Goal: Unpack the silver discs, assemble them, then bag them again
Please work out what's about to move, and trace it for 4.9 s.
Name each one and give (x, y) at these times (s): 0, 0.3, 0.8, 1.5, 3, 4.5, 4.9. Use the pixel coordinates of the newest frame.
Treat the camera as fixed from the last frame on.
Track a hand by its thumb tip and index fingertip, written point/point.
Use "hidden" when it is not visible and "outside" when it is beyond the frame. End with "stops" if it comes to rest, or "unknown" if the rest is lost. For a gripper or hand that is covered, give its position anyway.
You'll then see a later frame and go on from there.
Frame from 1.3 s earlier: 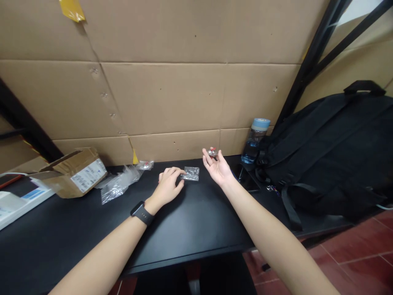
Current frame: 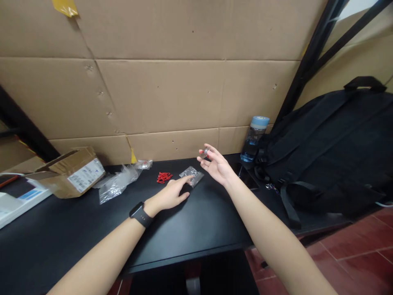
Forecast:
silver disc assembly with red pins: (205, 153) (204, 154) (202, 167) (202, 177) (194, 176) (186, 176) (187, 176)
left hand: (188, 193)/(195, 177) (190, 193)/(195, 175) (191, 194)/(200, 190) (191, 194)/(199, 188) (190, 196)/(200, 190) (179, 178)/(182, 171) (179, 184)/(186, 176)
right hand: (208, 153)/(207, 146) (204, 157)/(204, 147) (198, 174)/(194, 163) (203, 185)/(199, 178) (196, 177)/(197, 172) (195, 173)/(197, 177) (202, 178)/(189, 175)

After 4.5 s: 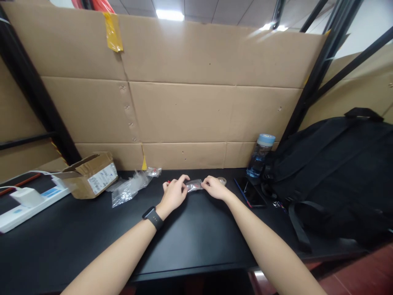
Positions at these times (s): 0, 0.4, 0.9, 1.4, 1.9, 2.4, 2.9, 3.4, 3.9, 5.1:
silver disc assembly with red pins: (194, 186) (195, 187) (194, 186) (197, 189) (194, 189) (198, 183) (175, 174) (168, 172) stops
small clear plastic bag: (194, 185) (195, 187) (193, 186) (196, 189) (193, 189) (197, 183) (174, 174) (168, 172) stops
left hand: (186, 187)/(190, 181) (186, 193)/(193, 186) (186, 191)/(192, 188) (188, 191)/(193, 181) (183, 187)/(187, 184) (147, 169)/(150, 167) (154, 172)/(156, 173) (172, 186)/(172, 183) (179, 187)/(180, 189) (189, 189)/(190, 187)
right hand: (202, 184)/(203, 189) (209, 190)/(195, 185) (198, 188)/(195, 182) (200, 185)/(198, 182) (198, 190)/(193, 186) (203, 184)/(200, 182) (181, 172)/(179, 172) (183, 166)/(179, 165) (216, 181)/(214, 174) (217, 187)/(213, 176)

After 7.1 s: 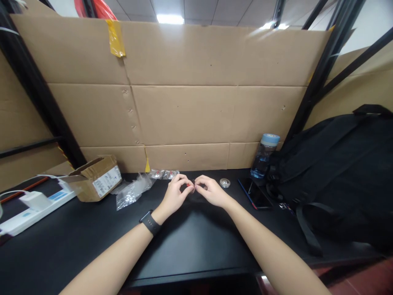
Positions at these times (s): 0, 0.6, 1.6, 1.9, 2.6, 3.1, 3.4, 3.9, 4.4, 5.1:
silver disc: (195, 187) (199, 194) (203, 195) (203, 195) (203, 195) (203, 195) (203, 195) (203, 195) hidden hidden
silver disc: hidden hidden (223, 182) (224, 182) (201, 178) (192, 184) (192, 184) (192, 185) (194, 188) (197, 194)
small red pin: (194, 187) (201, 191) (205, 192) (205, 192) hidden hidden hidden hidden hidden hidden
small red pin: hidden hidden hidden hidden (185, 184) (188, 183) (188, 184) (190, 187) (193, 189) (196, 196)
left hand: (193, 186)/(193, 190) (192, 194)/(196, 192) (181, 192)/(181, 195) (185, 189)/(185, 191) (188, 184)/(189, 184) (191, 185)/(191, 187) (190, 185)/(191, 187) (189, 187)/(191, 188) (191, 188)/(192, 189) (190, 187)/(193, 185)
right hand: (195, 186)/(194, 191) (204, 189)/(204, 193) (225, 186)/(221, 182) (226, 186)/(222, 182) (202, 186)/(201, 168) (193, 195)/(192, 176) (192, 195)/(192, 177) (195, 190)/(196, 188) (196, 190)/(196, 191) (200, 195)/(202, 197)

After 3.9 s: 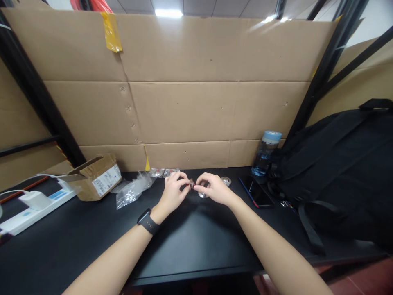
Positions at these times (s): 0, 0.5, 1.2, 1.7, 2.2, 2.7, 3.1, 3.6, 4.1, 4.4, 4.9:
silver disc: (203, 194) hidden hidden (198, 199) (193, 200) (190, 199) (191, 191) (191, 179) (193, 181) (194, 183) (197, 183)
silver disc: (192, 184) (194, 186) (197, 192) (201, 192) (202, 193) (203, 193) (200, 186) (197, 180) (195, 181) (195, 183) (199, 183)
small red pin: hidden hidden hidden hidden (192, 197) (189, 196) (188, 189) (186, 179) (188, 181) (192, 183) (194, 184)
small red pin: (190, 185) (193, 187) (196, 195) (199, 193) (202, 191) (205, 190) (204, 185) (201, 179) stops
left hand: (190, 185)/(191, 187) (191, 186)/(192, 187) (190, 186)/(193, 183) (198, 199)/(201, 196) (194, 197)/(194, 197) (189, 195)/(189, 197) (188, 188)/(189, 190) (186, 179)/(187, 179) (191, 183)/(191, 183) (192, 184)/(192, 184) (135, 171)/(130, 161)
right hand: (195, 188)/(197, 186) (196, 188)/(196, 189) (201, 193)/(202, 195) (200, 195)/(201, 196) (201, 191)/(198, 188) (206, 190)/(206, 192) (205, 184)/(204, 188) (202, 179)/(201, 182) (196, 181)/(197, 181) (196, 181)/(192, 177) (197, 184)/(196, 176)

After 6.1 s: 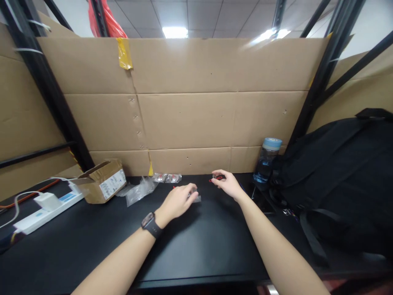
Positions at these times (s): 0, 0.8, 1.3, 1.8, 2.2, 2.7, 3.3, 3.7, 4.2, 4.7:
silver disc: (215, 178) (216, 197) (217, 198) (217, 201) (209, 198) (209, 199) (217, 203) (211, 199) (206, 196) (206, 192)
silver disc: (216, 178) (216, 196) (218, 197) (217, 200) (210, 197) (210, 198) (218, 202) (212, 198) (206, 195) (206, 192)
small red pin: (219, 177) (217, 193) (216, 195) (216, 197) (211, 194) (210, 195) (217, 199) (212, 195) (207, 193) (206, 190)
small clear plastic bag: (195, 197) (203, 195) (203, 194) (202, 195) (201, 193) (201, 195) (203, 196) (201, 195) (198, 193) (200, 191)
left hand: (197, 193)/(199, 191) (205, 216)/(213, 207) stops
right hand: (212, 180)/(212, 174) (217, 204)/(211, 196) (217, 206)/(216, 199) (221, 205)/(215, 201) (212, 202)/(209, 197) (210, 202)/(210, 199) (220, 209)/(217, 203) (214, 208)/(212, 200) (210, 198)/(209, 193) (204, 198)/(206, 189)

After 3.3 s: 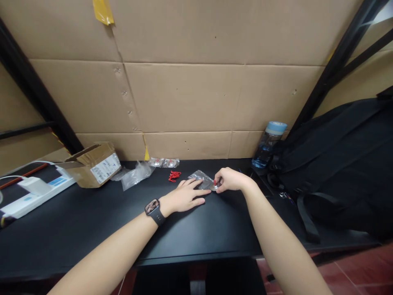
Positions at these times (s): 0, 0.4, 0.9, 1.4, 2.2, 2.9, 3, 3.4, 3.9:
silver disc: (216, 187) (210, 183) (204, 180) (204, 177) (203, 173) (201, 174) (201, 176) (200, 174) (201, 178)
silver disc: (216, 186) (211, 182) (205, 179) (205, 176) (203, 172) (201, 174) (201, 175) (200, 173) (201, 177)
small red pin: (216, 183) (210, 179) (206, 177) (205, 174) (203, 171) (203, 172) (203, 173) hidden hidden
small clear plastic bag: (202, 180) (200, 179) (197, 177) (198, 176) (199, 176) (201, 178) (200, 176) (198, 173) (199, 178)
left hand: (205, 201)/(211, 192) (205, 201)/(211, 191) (203, 200)/(208, 189) (202, 201)/(209, 191) (201, 199)/(208, 191) (194, 181)/(195, 181) (193, 179)/(193, 180) (192, 179)/(191, 173) (190, 181)/(198, 179)
right hand: (218, 192)/(216, 187) (213, 191)/(211, 184) (209, 182)/(208, 177) (203, 182)/(205, 174) (204, 176)/(205, 170) (207, 179)/(208, 179) (208, 177)/(209, 177) (207, 175)/(206, 168) (208, 178)/(201, 178)

